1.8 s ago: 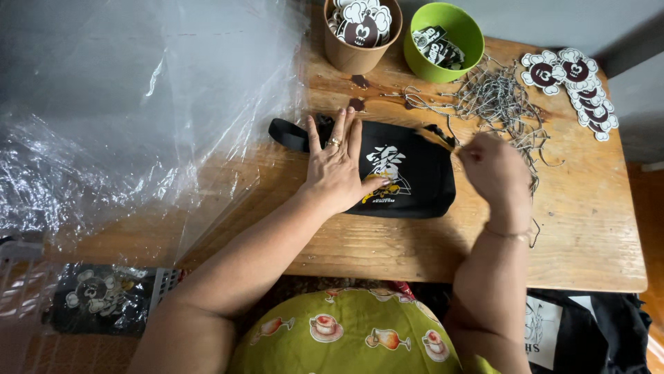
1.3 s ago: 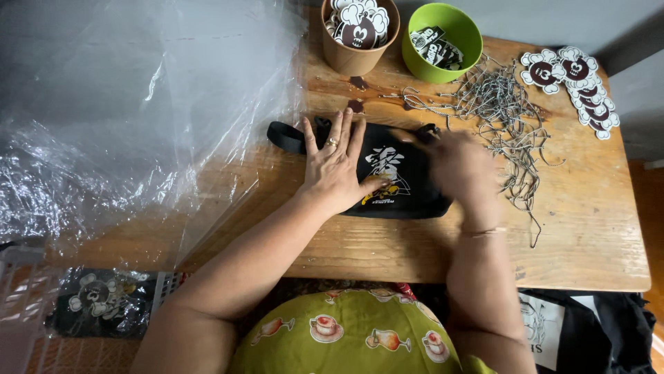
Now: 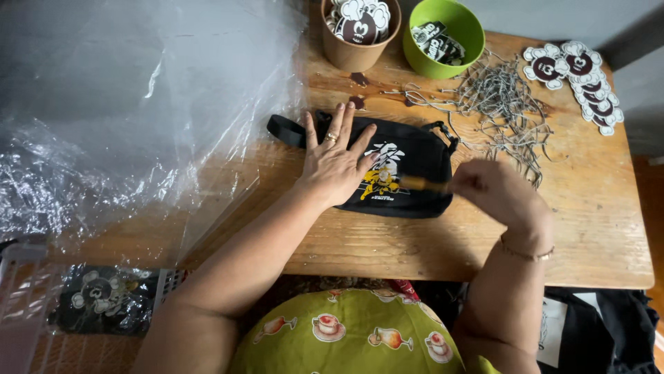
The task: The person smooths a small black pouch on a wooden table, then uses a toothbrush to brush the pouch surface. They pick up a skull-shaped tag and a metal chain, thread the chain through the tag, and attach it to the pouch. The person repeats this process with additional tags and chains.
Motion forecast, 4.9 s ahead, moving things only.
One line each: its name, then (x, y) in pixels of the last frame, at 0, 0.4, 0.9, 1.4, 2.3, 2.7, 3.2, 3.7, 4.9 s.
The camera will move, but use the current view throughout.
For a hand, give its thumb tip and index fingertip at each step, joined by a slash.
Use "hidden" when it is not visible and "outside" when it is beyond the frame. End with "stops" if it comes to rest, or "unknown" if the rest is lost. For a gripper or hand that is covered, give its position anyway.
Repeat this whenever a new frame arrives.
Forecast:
black pouch with white and yellow print: (384, 167) (382, 166) (381, 164) (380, 163) (379, 167) (371, 168) (371, 170) (371, 173) (372, 177)
orange toothbrush: (441, 187) (380, 204) (441, 204) (440, 170) (437, 112) (431, 106) (429, 103) (414, 118) (410, 125)
left hand: (377, 155)/(375, 124) (381, 163)/(373, 124) (386, 193)/(370, 122) (384, 198)/(370, 123) (401, 156)/(392, 130) (413, 141)/(400, 128) (413, 141)/(402, 128) (414, 136)/(408, 131) (393, 151)/(401, 131)
right hand: (451, 189)/(456, 194) (390, 202)/(390, 202) (451, 206)/(458, 205) (488, 154)/(488, 152) (435, 131)/(441, 115) (425, 126)/(427, 114) (418, 129)/(425, 104) (413, 129)/(411, 123) (403, 139)/(411, 137)

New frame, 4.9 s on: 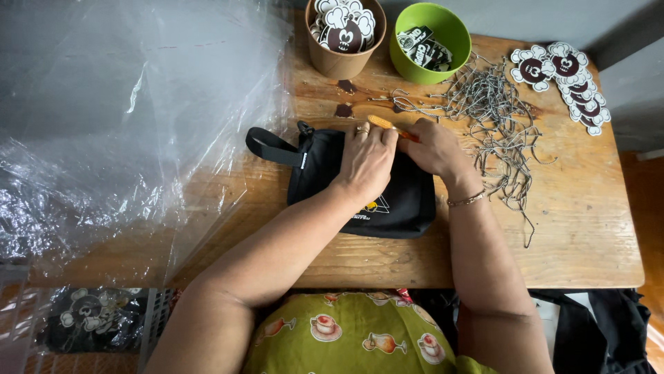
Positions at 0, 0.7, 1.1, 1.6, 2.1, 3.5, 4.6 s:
black pouch with white and yellow print: (362, 184) (360, 184) (360, 183) (360, 185) (359, 181) (369, 165) (370, 184)
orange toothbrush: (398, 131) (423, 151) (428, 153) (430, 161) (419, 158) (378, 192) (466, 154)
left hand: (382, 158)/(390, 137) (376, 145)/(374, 135) (371, 146)/(374, 136) (370, 144)/(378, 136) (367, 137)/(373, 126) (388, 131)/(371, 135) (383, 157)/(376, 139)
right hand: (392, 145)/(400, 142) (434, 153)/(438, 146) (437, 156)/(448, 150) (440, 163)/(451, 158) (431, 161)/(441, 159) (386, 194)/(389, 190) (472, 152)/(472, 149)

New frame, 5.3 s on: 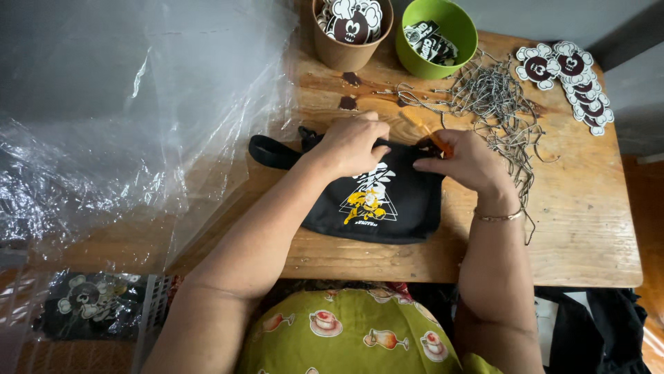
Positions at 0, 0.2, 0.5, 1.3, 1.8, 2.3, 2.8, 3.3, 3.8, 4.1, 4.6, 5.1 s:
black pouch with white and yellow print: (371, 190) (380, 190) (379, 191) (380, 147) (379, 152) (383, 156) (378, 161) (369, 160) (365, 162) stops
orange toothbrush: (432, 135) (442, 129) (443, 139) (438, 164) (428, 128) (459, 141) (456, 141) (454, 140) (448, 146) (430, 162) (465, 140) (415, 149)
left hand: (385, 149)/(387, 143) (372, 149)/(358, 149) (377, 151)/(368, 149) (365, 175)/(370, 168) (391, 175)/(362, 83) (391, 198)/(363, 98) (382, 206)/(352, 99) (373, 201)/(341, 111) (396, 203)/(386, 122) (392, 201)/(380, 119) (393, 198)/(378, 118) (394, 200)/(364, 108)
right hand: (417, 169)/(426, 151) (432, 163)/(437, 150) (419, 166)/(425, 143) (434, 200)/(440, 171) (435, 137)/(437, 128) (468, 152)/(472, 145) (465, 149)/(467, 144) (459, 148)/(463, 140) (459, 153)/(460, 145) (444, 167)/(444, 157) (466, 137)/(470, 128) (427, 155)/(427, 145)

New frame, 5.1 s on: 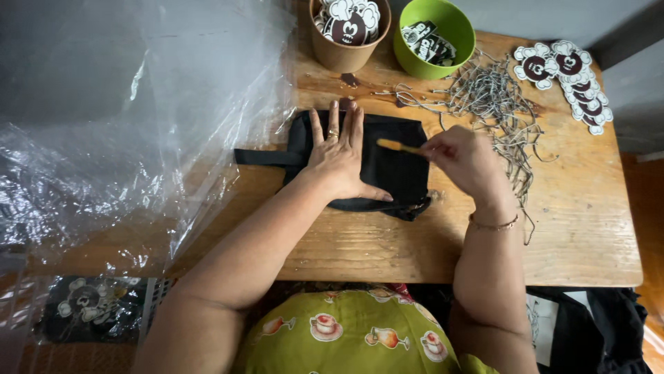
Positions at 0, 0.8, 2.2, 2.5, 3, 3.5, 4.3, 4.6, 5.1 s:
black pouch with white and yellow print: (359, 162) (362, 161) (361, 159) (361, 160) (364, 160) (361, 162) (377, 154) (376, 170) (367, 182)
orange toothbrush: (413, 150) (449, 141) (421, 159) (368, 186) (460, 147) (433, 154) (463, 142) (471, 136) (463, 123)
left hand: (393, 201)/(361, 109) (391, 200)/(372, 113) (400, 154)/(379, 123) (392, 140)/(380, 121) (399, 207)/(386, 128) (375, 209)/(383, 160) (386, 157)/(392, 157) (390, 138)/(379, 129) (382, 145)/(365, 136)
right hand: (425, 155)/(424, 146) (458, 143)/(456, 137) (433, 164)/(436, 155) (369, 190)/(371, 186) (433, 162)/(452, 147) (421, 183)/(442, 170) (424, 193)/(436, 141) (444, 160)/(439, 159) (441, 142)/(454, 136)

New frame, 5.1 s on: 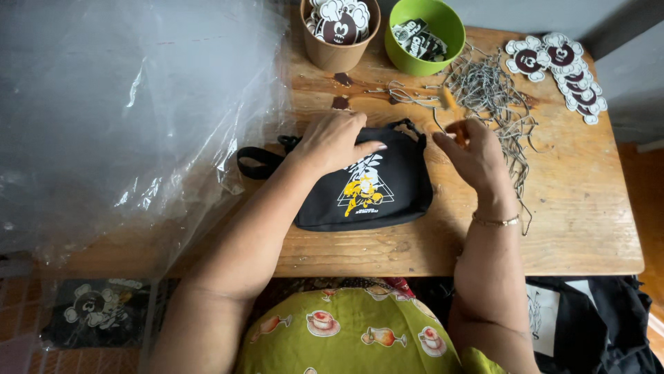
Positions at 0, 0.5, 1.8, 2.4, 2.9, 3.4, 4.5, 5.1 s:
black pouch with white and yellow print: (363, 179) (355, 186) (361, 195) (361, 202) (360, 201) (362, 203) (371, 185) (376, 184)
orange toothbrush: (456, 117) (410, 130) (408, 124) (400, 143) (396, 141) (400, 122) stops
left hand: (376, 142)/(359, 134) (370, 149)/(361, 140) (388, 160)/(380, 153) (385, 158)/(380, 156) (379, 156)/(373, 156) (383, 155)/(377, 158) (364, 138)/(353, 135) (362, 141)/(352, 143)
right hand: (436, 137)/(448, 130) (394, 156)/(407, 139) (385, 147)/(388, 133) (399, 170)/(408, 160) (385, 154)/(397, 148) (397, 125)/(396, 112) (382, 142)/(398, 114) (366, 191)/(393, 154)

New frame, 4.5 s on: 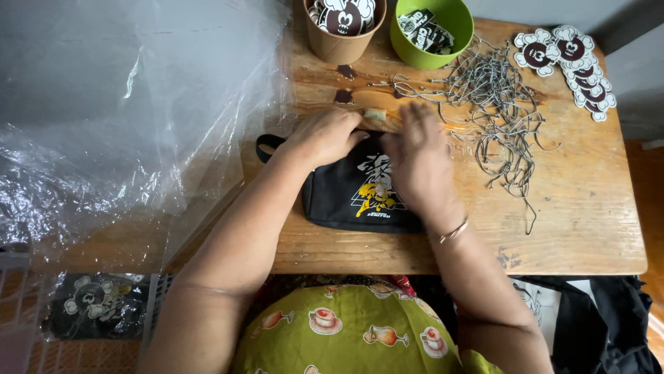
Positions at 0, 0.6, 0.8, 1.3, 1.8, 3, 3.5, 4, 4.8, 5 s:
skull-shaped tag: (343, 21) (343, 21) (343, 21) (343, 21) (343, 21) (344, 14) (344, 10) (391, 66) (385, 151) (386, 152)
left hand: (366, 133)/(355, 130) (364, 137)/(354, 138) (364, 138)/(355, 140) (349, 136)/(347, 137) (367, 136)/(368, 133) (387, 135)/(377, 139) (383, 135)/(375, 140) (377, 128)/(385, 136) (388, 135)/(388, 137) (388, 136)/(390, 138)
right hand: (385, 137)/(402, 109) (369, 188)/(396, 150) (365, 193)/(400, 154) (405, 164)/(429, 128) (402, 150)/(427, 115) (357, 18)/outside (360, 3)/outside (411, 44)/(418, 60) (466, 85)/(466, 82) (444, 98)/(452, 90)

